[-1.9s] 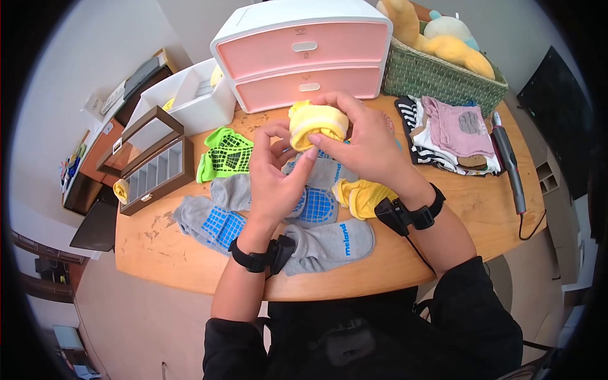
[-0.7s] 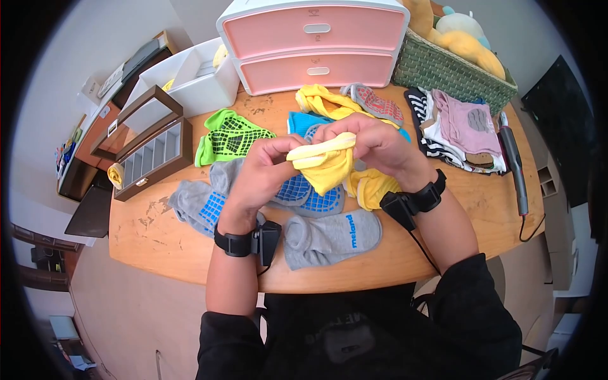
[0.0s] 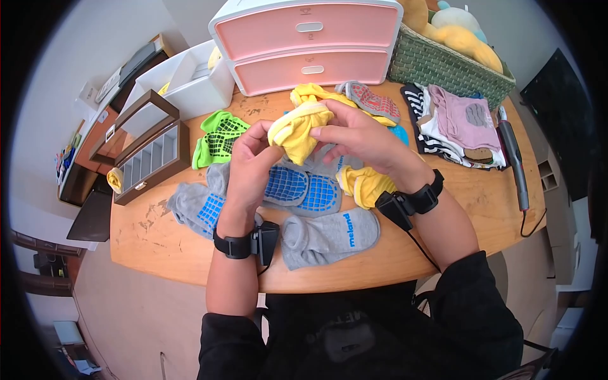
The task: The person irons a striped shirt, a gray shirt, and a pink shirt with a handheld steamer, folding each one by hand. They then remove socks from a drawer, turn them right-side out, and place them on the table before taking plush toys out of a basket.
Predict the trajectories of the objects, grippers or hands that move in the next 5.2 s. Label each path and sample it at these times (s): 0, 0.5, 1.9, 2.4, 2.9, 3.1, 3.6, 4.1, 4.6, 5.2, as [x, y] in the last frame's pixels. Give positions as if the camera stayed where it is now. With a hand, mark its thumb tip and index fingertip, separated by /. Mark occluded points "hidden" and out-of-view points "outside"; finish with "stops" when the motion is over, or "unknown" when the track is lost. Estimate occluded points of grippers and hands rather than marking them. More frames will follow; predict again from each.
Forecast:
pair of yellow socks: [300, 131] [306, 137] [296, 120] [300, 107] [303, 126] [291, 127] [295, 131] [293, 129] [296, 131] [317, 128]
left hand: [285, 140]/[288, 129] [294, 138]/[293, 135] [234, 114]/[245, 100] [231, 114]/[240, 102] [315, 150]/[292, 97] [255, 125]/[291, 113] [248, 122]/[288, 107] [244, 122]/[283, 103] [242, 124]/[281, 102] [219, 118]/[251, 97]
right hand: [313, 132]/[303, 118] [317, 144]/[304, 122] [324, 117]/[313, 101] [340, 89]/[339, 76] [327, 106]/[301, 91] [316, 121]/[301, 96] [309, 134]/[321, 85] [317, 120]/[323, 85] [319, 122]/[308, 103] [362, 80]/[353, 56]

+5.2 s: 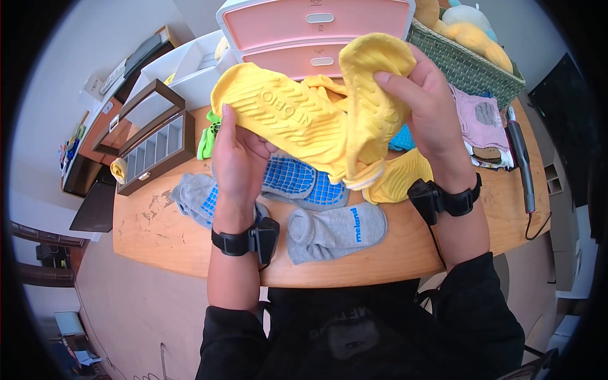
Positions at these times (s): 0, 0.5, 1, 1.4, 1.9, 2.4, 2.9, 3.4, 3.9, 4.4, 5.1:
pair of yellow socks: [328, 119] [329, 121] [309, 135] [273, 126] [250, 119] [257, 110] [280, 118] [303, 117] [305, 125] [458, 153] [442, 197]
left hand: [227, 107]/[260, 86] [243, 107]/[278, 88] [302, 125]/[299, 102] [245, 104]/[246, 86] [208, 106]/[210, 86] [201, 110]/[203, 90] [260, 108]/[271, 89] unknown
right hand: [376, 72]/[366, 47] [363, 86]/[337, 66] [311, 122]/[311, 103] [309, 165]/[305, 122] [315, 149]/[308, 125] [334, 105]/[325, 87] [315, 116]/[309, 101] [337, 84]/[315, 82] [319, 118]/[306, 113] [479, 126]/[462, 107] [460, 167]/[467, 143]

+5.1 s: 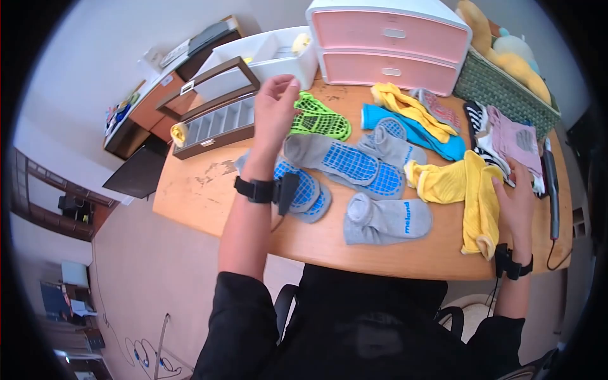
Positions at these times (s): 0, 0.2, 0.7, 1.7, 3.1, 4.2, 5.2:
pair of yellow socks: [178, 134] [178, 134] [176, 128] [465, 93] [439, 123] [445, 113] [436, 101]
left hand: [293, 81]/[291, 78] [208, 102]/[195, 100] [185, 129]/[182, 125] [456, 112]/[445, 100] [422, 106]/[433, 105] [442, 111]/[430, 97] [382, 63]/[381, 56]
right hand: [499, 181]/[507, 160] [495, 180]/[497, 164] [487, 179]/[490, 166] [467, 93]/[460, 83] [454, 124]/[438, 110] [456, 96]/[441, 92] [489, 92]/[487, 84]

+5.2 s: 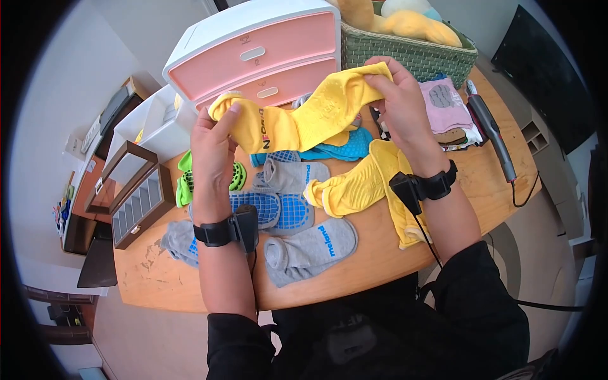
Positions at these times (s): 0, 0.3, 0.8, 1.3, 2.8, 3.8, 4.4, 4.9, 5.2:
pair of yellow socks: [299, 119] [303, 118] [332, 111] [325, 147] [309, 141] [314, 138] [322, 118] [322, 141] [330, 131]
left hand: [233, 104]/[233, 94] [235, 96]/[244, 92] [289, 109]/[314, 86] [327, 127]/[317, 92] [275, 95]/[299, 94] [276, 104]/[302, 101] [239, 99]/[246, 68] [263, 108]/[266, 70] [254, 94]/[266, 84]
right hand: [366, 74]/[362, 65] [359, 78]/[355, 63] [317, 117]/[320, 80] [330, 99]/[325, 68] [321, 112]/[313, 99] [338, 83]/[313, 98] [360, 73]/[347, 62] [334, 92]/[321, 91] [349, 81]/[338, 73]

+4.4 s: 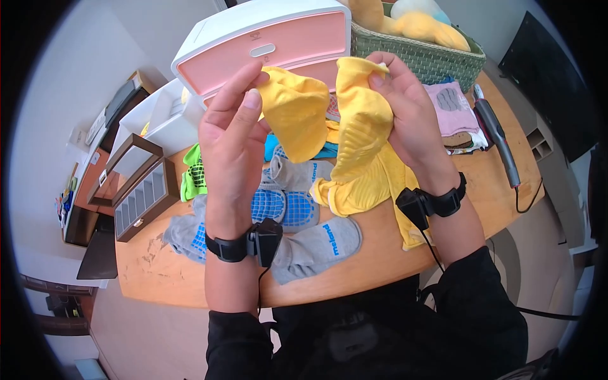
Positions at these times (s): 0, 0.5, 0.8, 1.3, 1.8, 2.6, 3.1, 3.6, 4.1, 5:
pair of yellow socks: [333, 116] [330, 139] [340, 129] [334, 127] [327, 122] [241, 125] [216, 154] stops
yellow socks with orange grips: [185, 95] [185, 95] [185, 95] [185, 95] [185, 95] [185, 95] [184, 90] [172, 83] [159, 76] [311, 111]
left hand: [251, 94]/[258, 64] [275, 104]/[278, 66] [266, 90]/[277, 80] [284, 89]/[328, 111] [308, 98]/[326, 95] [235, 102]/[216, 97] [182, 101]/[183, 90] [204, 85]/[200, 86] [169, 84]/[163, 85] [311, 134]/[274, 135]
right hand: [372, 73]/[359, 61] [345, 91]/[332, 89] [361, 81]/[350, 72] [360, 83]/[354, 77] [370, 74]/[365, 66] [378, 73]/[374, 56] [371, 77]/[367, 64] [370, 76]/[369, 70] [361, 83]/[360, 75] [328, 117]/[323, 90]

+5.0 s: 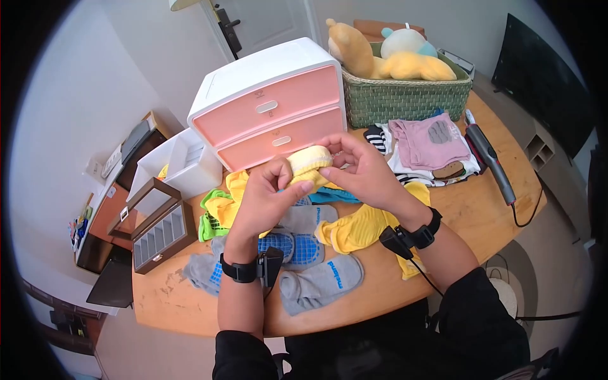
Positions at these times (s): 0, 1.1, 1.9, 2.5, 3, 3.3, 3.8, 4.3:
yellow socks with orange grips: [309, 166] [313, 168] [315, 177] [298, 180] [317, 175] [328, 153] [324, 153] [296, 180]
left hand: [309, 186]/[279, 188] [319, 179]/[308, 155] [280, 153]/[288, 151] [240, 144]/[259, 143] [225, 148]/[233, 143] [275, 150]/[285, 146] [303, 164]/[288, 143] [285, 186]/[279, 157]
right hand: [323, 170]/[318, 147] [323, 164]/[319, 156] [320, 165]/[314, 153] [317, 175]/[324, 171] [333, 156]/[323, 155] [367, 120]/[341, 119] [365, 126]/[344, 119] [330, 161]/[319, 132]

